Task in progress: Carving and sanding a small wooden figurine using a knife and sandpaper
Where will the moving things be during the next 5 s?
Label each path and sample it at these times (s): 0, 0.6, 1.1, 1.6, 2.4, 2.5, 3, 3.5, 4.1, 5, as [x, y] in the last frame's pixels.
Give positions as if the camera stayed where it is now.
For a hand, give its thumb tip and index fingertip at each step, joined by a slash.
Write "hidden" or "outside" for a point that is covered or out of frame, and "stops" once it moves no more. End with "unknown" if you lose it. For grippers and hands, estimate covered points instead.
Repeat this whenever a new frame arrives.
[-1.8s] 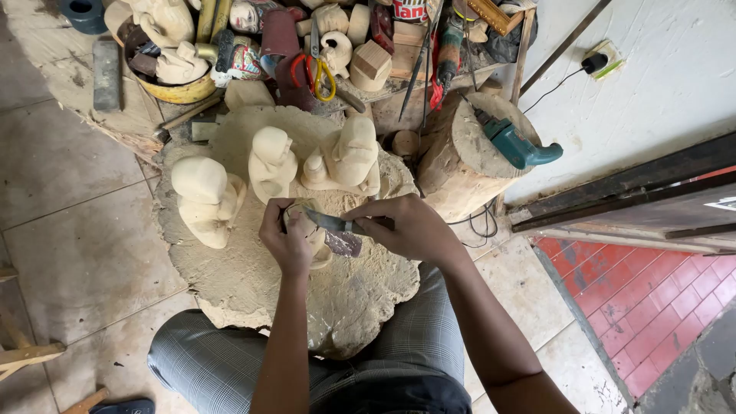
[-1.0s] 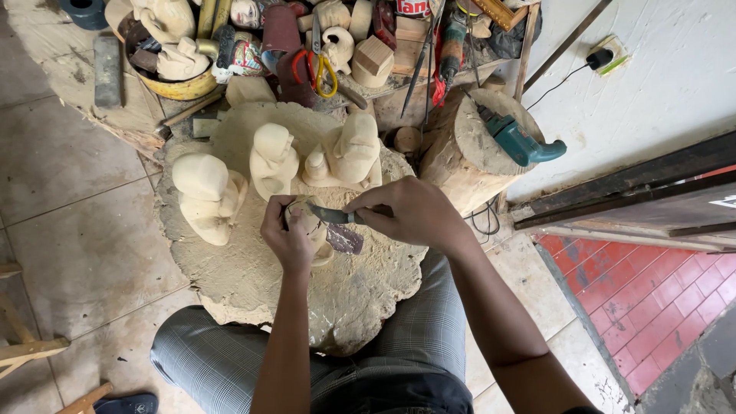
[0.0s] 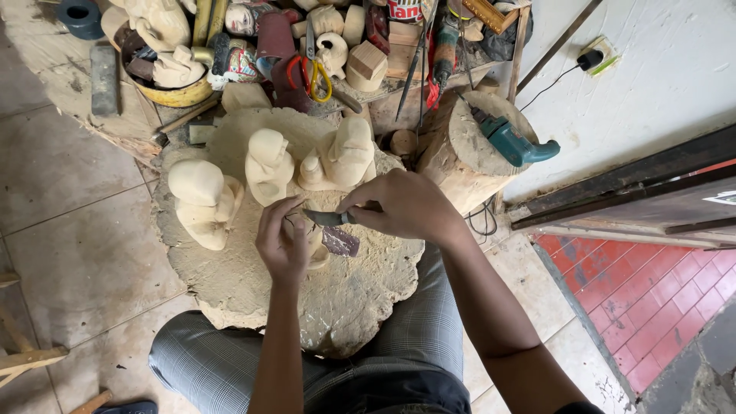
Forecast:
curved carving knife with wooden handle: [345, 219] [359, 216] [352, 219] [341, 230] [343, 220] [345, 219] [345, 219] [343, 217] [336, 219] [384, 225]
left hand: [300, 216]/[298, 198] [302, 207]/[301, 203] [288, 202]/[298, 202] [293, 207]/[299, 200] [311, 220]/[298, 202] [310, 222]/[297, 203] [304, 208]/[299, 199] [286, 209]/[299, 198] [323, 233]/[304, 198] [320, 240]/[304, 203]
right hand: [352, 210]/[342, 209] [368, 207]/[355, 204] [360, 215]/[349, 214] [351, 226]/[343, 226] [351, 214]/[341, 215] [354, 215]/[344, 213] [353, 214]/[343, 213] [351, 212]/[344, 209] [351, 221]/[352, 225] [393, 225]/[384, 216]

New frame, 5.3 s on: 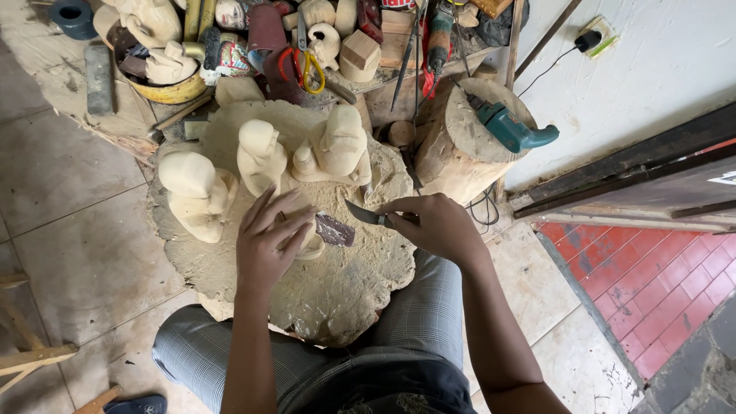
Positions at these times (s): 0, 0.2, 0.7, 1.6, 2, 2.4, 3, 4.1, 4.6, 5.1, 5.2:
curved carving knife with wooden handle: [382, 220] [387, 226] [388, 230] [375, 213] [374, 216] [372, 209] [363, 209] [370, 213] [364, 224] [350, 213] [347, 204]
left hand: [309, 224]/[312, 210] [308, 228]/[282, 190] [313, 213]/[297, 193] [371, 248]/[347, 213] [361, 249]/[334, 217] [359, 234]/[332, 205] [354, 228]/[338, 198] [362, 225]/[346, 197] [286, 207]/[258, 177] [274, 180]/[296, 177] [266, 177]/[288, 174]
right hand: [391, 221]/[383, 213] [396, 226]/[388, 217] [396, 232]/[389, 225] [380, 214]/[378, 207] [379, 217]/[377, 210] [378, 210]/[374, 205] [370, 209]/[366, 203] [381, 212]/[375, 204] [373, 222]/[363, 214] [359, 212]/[349, 203] [356, 205]/[346, 196]

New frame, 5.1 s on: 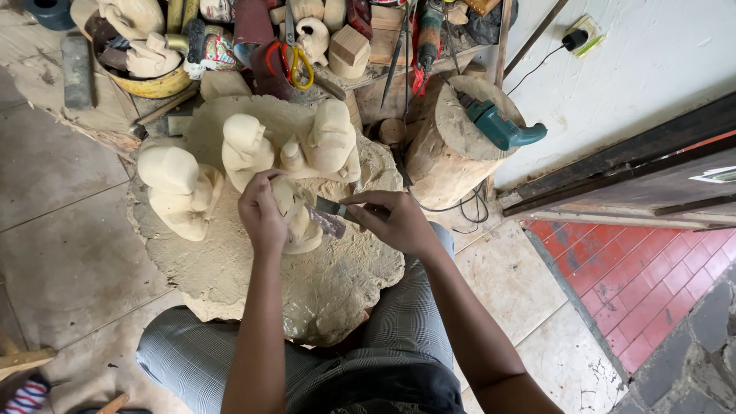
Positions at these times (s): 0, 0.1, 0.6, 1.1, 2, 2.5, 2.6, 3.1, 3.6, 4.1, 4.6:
curved carving knife with wooden handle: [342, 210] [339, 202] [326, 184] [319, 180] [332, 193] [334, 202] [332, 200] [332, 177] [334, 157] [340, 169] [332, 168]
left hand: [263, 178]/[286, 175] [255, 174]/[278, 172] [256, 169]/[278, 167] [257, 165]/[280, 170] [255, 165]/[275, 170] [252, 162]/[271, 168] [255, 162]/[273, 168] [264, 174]/[279, 183] stops
right hand: [350, 209]/[340, 201] [347, 203]/[337, 194] [334, 187]/[326, 175] [328, 185]/[320, 173] [343, 210]/[335, 195] [345, 208]/[334, 195] [341, 203]/[329, 192] [340, 171]/[325, 167] [345, 153]/[330, 146] [355, 172]/[337, 162] [346, 172]/[330, 162]

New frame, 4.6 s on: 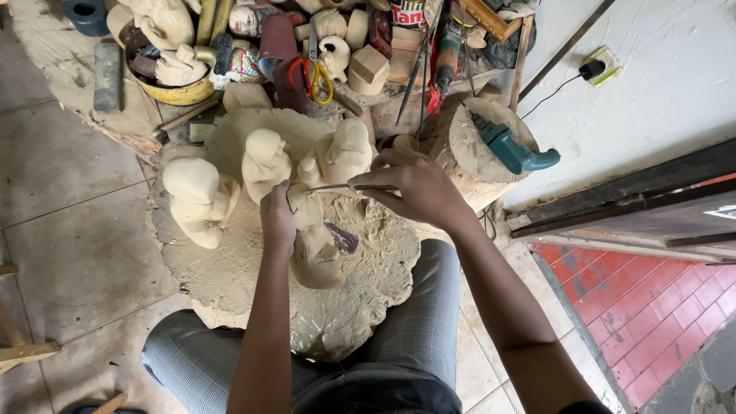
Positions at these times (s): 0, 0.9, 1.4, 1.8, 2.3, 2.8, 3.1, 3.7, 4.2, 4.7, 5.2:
curved carving knife with wooden handle: [351, 186] [350, 217] [352, 221] [359, 220] [364, 219] [368, 216] [362, 212] [360, 181] [355, 197] [359, 198] [348, 202]
left hand: [282, 182]/[295, 191] [283, 187]/[299, 191] [286, 187]/[302, 196] [286, 190]/[301, 199] [292, 188]/[308, 201] [276, 179]/[293, 188] [273, 177]/[289, 184] [281, 177]/[295, 186] [271, 181]/[286, 189] stops
right hand: [363, 191]/[349, 181] [357, 231]/[352, 216] [361, 231]/[354, 216] [370, 227]/[363, 213] [375, 227]/[365, 213] [379, 229]/[380, 211] [382, 206]/[391, 201] [381, 167]/[384, 156] [377, 187]/[381, 177] [382, 187]/[387, 178] [364, 219]/[370, 211]

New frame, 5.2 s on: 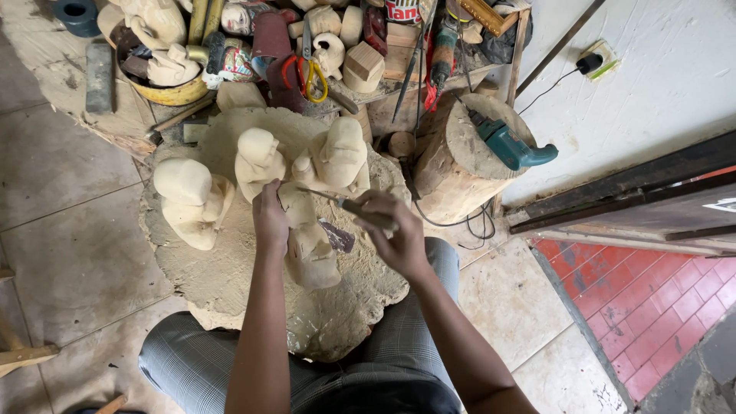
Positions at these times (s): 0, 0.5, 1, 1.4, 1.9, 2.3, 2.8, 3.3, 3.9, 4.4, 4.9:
curved carving knife with wooden handle: [342, 202] [347, 215] [351, 205] [337, 238] [373, 220] [388, 224] [380, 220] [373, 212] [363, 214] [361, 218] [354, 209]
small wooden figurine with black marks on its head: [307, 237] [307, 237] [309, 236] [309, 237] [307, 238] [289, 234] [298, 228] [303, 233] [299, 237] [299, 237] [299, 231]
left hand: [267, 181]/[281, 188] [270, 181]/[284, 188] [267, 185]/[282, 190] [270, 185]/[287, 194] [273, 202]/[291, 197] [252, 213]/[269, 198] [263, 204]/[284, 192] [279, 204]/[295, 195] [271, 211]/[291, 204] [269, 208]/[287, 200] [258, 197]/[279, 193]
right hand: [358, 219]/[365, 210] [370, 213]/[379, 205] [372, 204]/[384, 197] [342, 264]/[345, 260] [388, 234]/[400, 225] [407, 236]/[417, 228] [399, 224]/[401, 217] [395, 210]/[396, 210] [385, 208]/[390, 214] [384, 217]/[386, 224] [384, 209]/[386, 211]

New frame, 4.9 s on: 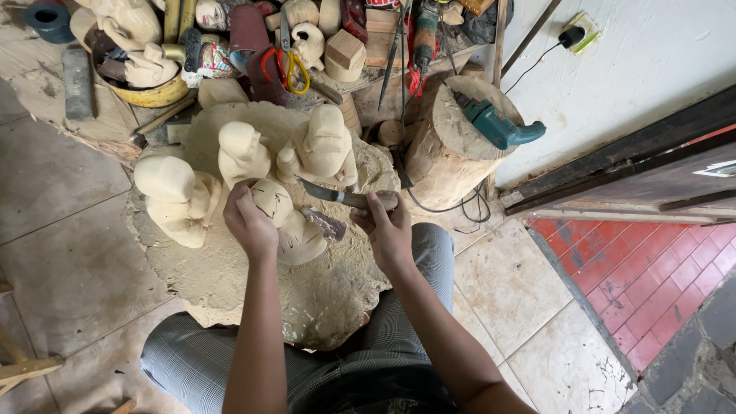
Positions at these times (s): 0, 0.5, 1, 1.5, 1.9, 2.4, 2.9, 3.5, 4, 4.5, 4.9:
curved carving knife with wooden handle: [342, 197] [325, 202] [361, 205] [352, 203] [345, 208] [337, 205] [330, 196] [310, 208] [302, 208] [316, 204] [326, 195]
small wooden figurine with black marks on its head: [287, 222] [285, 219] [283, 217] [289, 220] [290, 220] [289, 220] [284, 216] [284, 217] [281, 217] [275, 217] [267, 215]
left hand: [243, 190]/[264, 185] [242, 183]/[264, 183] [238, 183]/[260, 183] [250, 191]/[269, 189] [255, 187]/[274, 184] [247, 189]/[268, 186] [241, 181]/[263, 181] [241, 185]/[263, 185] [235, 185]/[258, 185] [232, 179]/[255, 179] [223, 177]/[241, 179]
right hand: [371, 195]/[373, 197] [359, 198]/[362, 196] [388, 204]/[395, 202] [374, 201]/[383, 200] [369, 204]/[376, 206] [360, 203]/[365, 205] [362, 198]/[369, 195] [333, 218]/[346, 214] [322, 222]/[336, 219] [348, 205]/[353, 201] [357, 195]/[362, 192]

